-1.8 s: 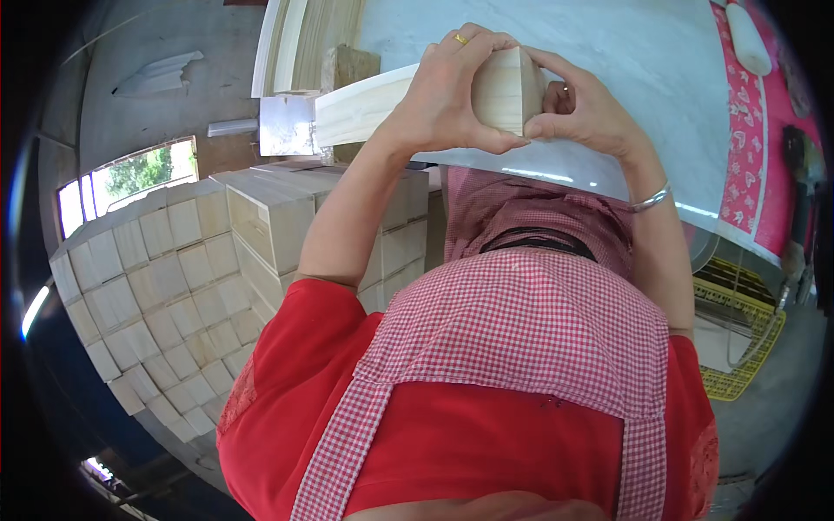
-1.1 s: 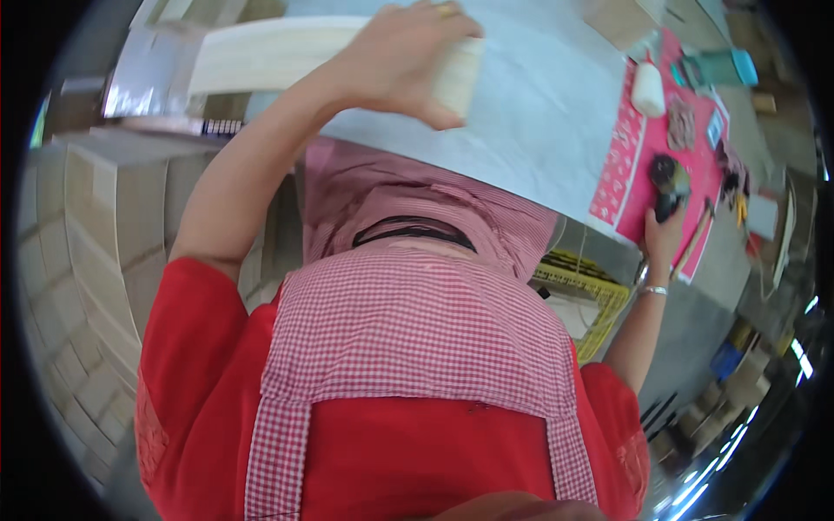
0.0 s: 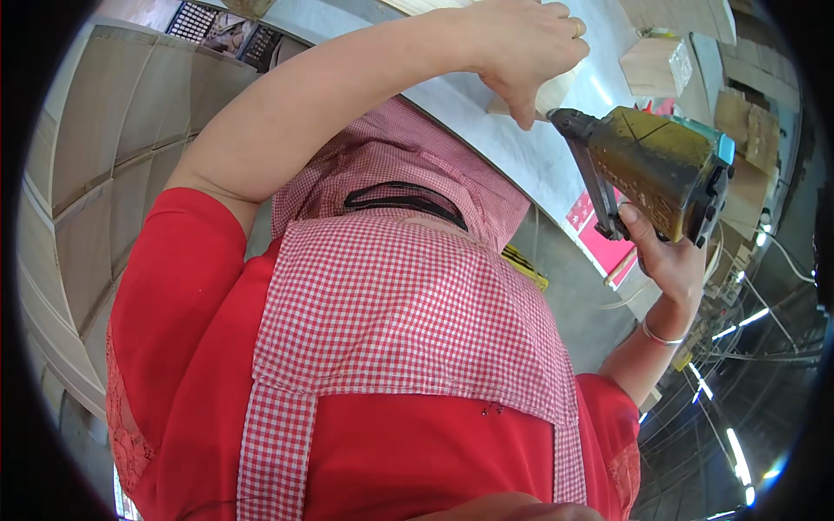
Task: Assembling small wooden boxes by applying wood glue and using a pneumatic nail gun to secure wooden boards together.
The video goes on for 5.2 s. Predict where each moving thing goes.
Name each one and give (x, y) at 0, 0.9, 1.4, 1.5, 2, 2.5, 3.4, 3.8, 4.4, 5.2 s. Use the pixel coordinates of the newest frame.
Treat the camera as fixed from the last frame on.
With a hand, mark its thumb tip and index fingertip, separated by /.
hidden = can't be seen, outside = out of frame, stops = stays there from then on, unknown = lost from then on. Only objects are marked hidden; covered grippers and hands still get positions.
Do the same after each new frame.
long wooden board: (424, 4) outside outside outside (471, 34) (632, 11) (509, 69) (509, 69) (509, 69) (503, 63)
small wooden end piece: hidden hidden hidden hidden hidden hidden (639, 67) (658, 144) (590, 181) (561, 184)
pneumatic nail gun: (648, 167) (670, 119) (666, 114) (664, 110) (655, 186) (623, 205) (616, 216) stops
left hand: (523, 108)/(557, 52) (511, 76)/(528, 20) (532, 121)/(546, 56) (508, 77)/(535, 16) (497, 45)/(488, 1) outside (421, 98)/(423, 101) (452, 149)/(455, 137) (593, 179)/(586, 165) (489, 155)/(551, 122)
right hand: (623, 215)/(641, 173) (650, 161)/(664, 138) (655, 145)/(658, 134) (654, 139)/(657, 134) (629, 212)/(647, 197) (607, 207)/(633, 208) (617, 52)/(647, 94) (668, 156)/(654, 117) (565, 184)/(598, 171) (533, 191)/(584, 173)

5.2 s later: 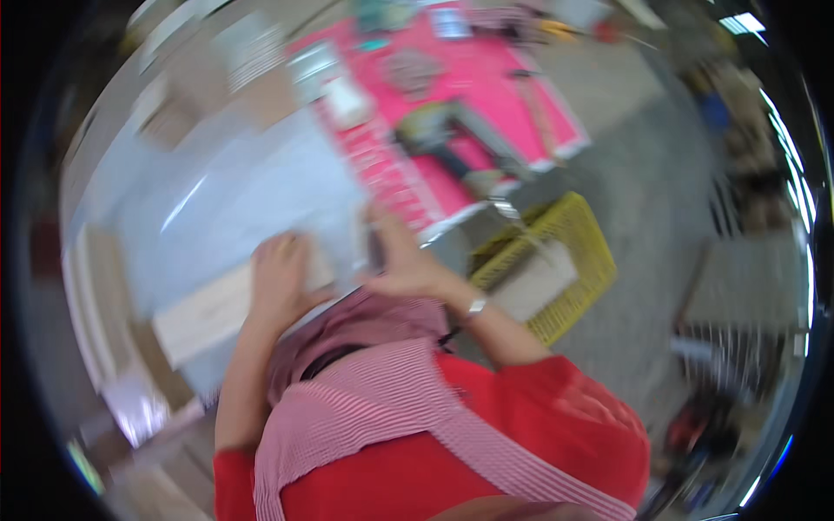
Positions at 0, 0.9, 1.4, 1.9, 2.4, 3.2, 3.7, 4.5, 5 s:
long wooden board: (228, 306) (202, 313) (210, 312) (208, 307) (209, 306) (211, 305) (212, 311) (213, 307) (208, 316)
small wooden end piece: (364, 245) (331, 241) (316, 250) (315, 251) (317, 252) (312, 252) (310, 252) hidden hidden
pneumatic nail gun: (456, 143) (456, 143) (456, 143) (456, 143) (456, 143) (456, 143) (456, 143) (455, 133) (473, 109)
left hand: (326, 298)/(306, 235) (303, 290)/(276, 228) (312, 291)/(282, 222) (318, 289)/(289, 218) unknown
right hand: (362, 277)/(366, 208) (341, 281)/(330, 212) (331, 280)/(305, 220) (332, 279)/(308, 220) (332, 279)/(306, 222) (341, 314)/(323, 244) (339, 331)/(321, 271) (468, 163)/(481, 131) (467, 145)/(486, 126)

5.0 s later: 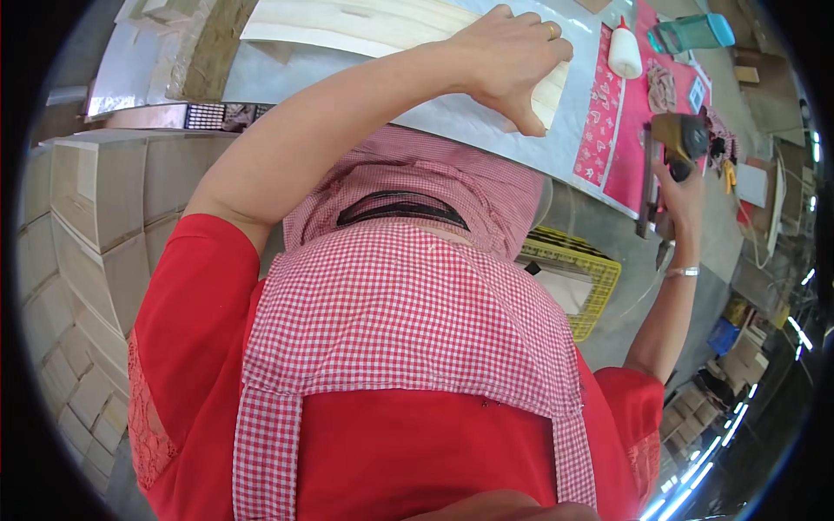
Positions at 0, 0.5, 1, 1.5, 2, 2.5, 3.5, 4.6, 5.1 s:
long wooden board: (397, 26) (399, 36) (404, 39) (392, 31) (391, 34) (434, 64) (484, 100) (473, 95) (481, 86)
small wooden end piece: (272, 51) (265, 53) (271, 52) (269, 50) (274, 51) (291, 52) (317, 55) (362, 43) (362, 43)
small wooden end piece: hidden hidden hidden hidden hidden hidden (581, 115) (610, 113) (609, 107)
pneumatic nail gun: (675, 154) (657, 165) (650, 154) (664, 106) (656, 90) (691, 138) (666, 175) stops
white glue bottle with red nozzle: (624, 51) (624, 51) (624, 51) (624, 51) (624, 51) (624, 51) (668, 76) (410, 31) outside
left hand: (531, 118)/(551, 58) (526, 125)/(545, 60) (531, 124)/(546, 63) (523, 122)/(534, 56) (527, 129)/(534, 59) (466, 48)/(457, 15) (480, 123)/(487, 73) (487, 99)/(483, 51) (487, 114)/(480, 55)
right hand: (654, 166)/(667, 169) (638, 211)/(658, 169) (635, 197)/(650, 159) (651, 154)/(666, 127) (647, 136)/(658, 108) (672, 171)/(687, 152) (653, 75)/(665, 79) (435, 61)/outside (439, 3)/outside

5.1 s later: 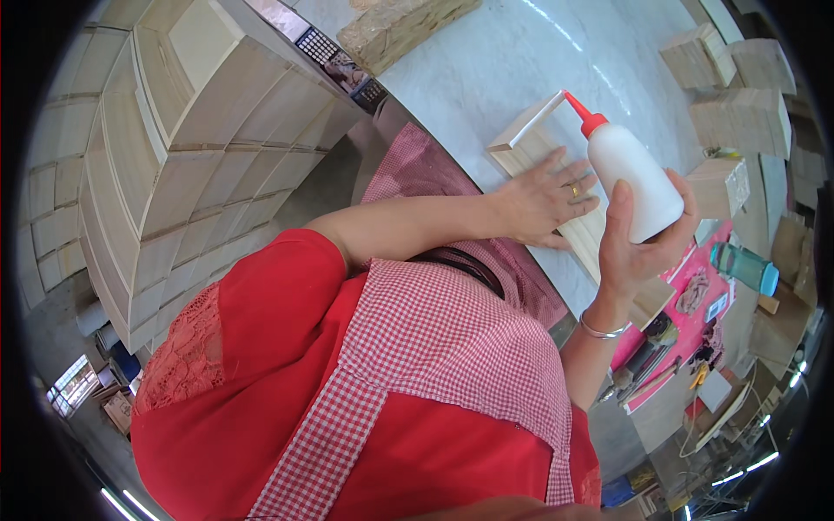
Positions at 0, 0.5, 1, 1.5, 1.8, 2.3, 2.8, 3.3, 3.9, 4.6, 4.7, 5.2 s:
long wooden board: (582, 232) (566, 191) (563, 185) (560, 179) (549, 157) (548, 168) stops
small wooden end piece: (526, 130) (485, 67) (477, 55) (469, 43) (451, 30) (488, 58) (488, 58) (488, 58) (488, 58) hidden hidden hidden
small wooden end piece: (652, 302) (628, 266) (627, 259) (625, 250) (623, 237) (633, 257) stops
white glue bottle with red nozzle: (631, 177) (688, 316) (664, 361) (685, 329) (673, 324) (675, 266) stops
long wooden board: hidden hidden hidden hidden hidden outside outside outside (694, 171) (676, 165) (693, 197) (684, 208)
left hand: (569, 249)/(595, 200) (541, 195)/(574, 157) unknown
right hand: (620, 182)/(670, 175) (686, 339)/(703, 312) (652, 362)/(676, 351) (676, 319)/(698, 321) (668, 327)/(685, 326) (672, 263)/(674, 281) (671, 278)/(678, 287) (675, 302)/(683, 309) (701, 251)/(717, 244) (636, 241)/(667, 239) (642, 255)/(674, 257) (634, 263)/(671, 268)

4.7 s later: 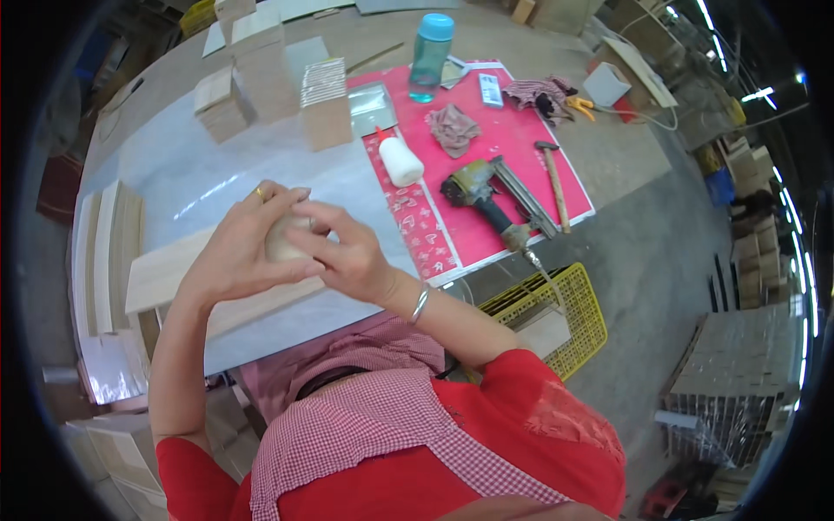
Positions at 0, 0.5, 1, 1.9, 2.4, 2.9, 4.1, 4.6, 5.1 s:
long wooden board: (189, 264) (193, 276) (188, 298) (216, 296) (217, 291) stops
left hand: (321, 268)/(305, 192) (316, 284)/(307, 210) (289, 293)/(274, 227) (322, 286)/(303, 222) (325, 284)/(308, 220) (324, 285)/(307, 220) (322, 283)/(302, 217) stops
right hand: (303, 254)/(291, 230) (309, 264)/(295, 239) (339, 295)/(325, 219) (337, 290)/(321, 232) (336, 291)/(320, 232) (338, 291)/(322, 231) (330, 340)/(323, 255) (330, 336)/(323, 264) (317, 298)/(319, 224)

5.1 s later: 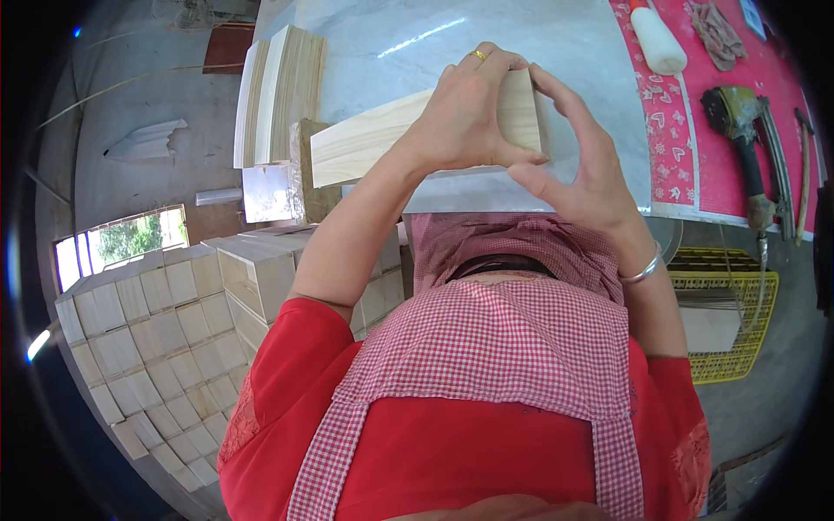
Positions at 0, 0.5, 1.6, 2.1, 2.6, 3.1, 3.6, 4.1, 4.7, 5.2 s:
pneumatic nail gun: (748, 146) (748, 146) (717, 102) (666, 109) (658, 95) (628, 21) (615, 18) (733, 79) (727, 185) (746, 204)
long wooden board: (397, 130) (399, 129) (415, 121) (420, 127) (414, 128) (423, 122) (421, 124) (430, 127) stops
left hand: (531, 155)/(521, 68) (535, 148)/(522, 65) (558, 147)/(531, 69) (554, 142)/(533, 69) (549, 143)/(524, 73) (562, 141)/(522, 77) (563, 144)/(522, 79) (493, 196)/(477, 165) (630, 268)/(655, 233) (688, 290)/(696, 247)
right hand: (521, 171)/(546, 78) (577, 212)/(587, 159) (725, 140)/(731, 109) (679, 165)/(674, 114) (672, 162)/(669, 103) (644, 72)/(640, 28) (630, 63)/(626, 21) (733, 135)/(732, 81) (697, 219)/(716, 204) (718, 219)/(728, 216)

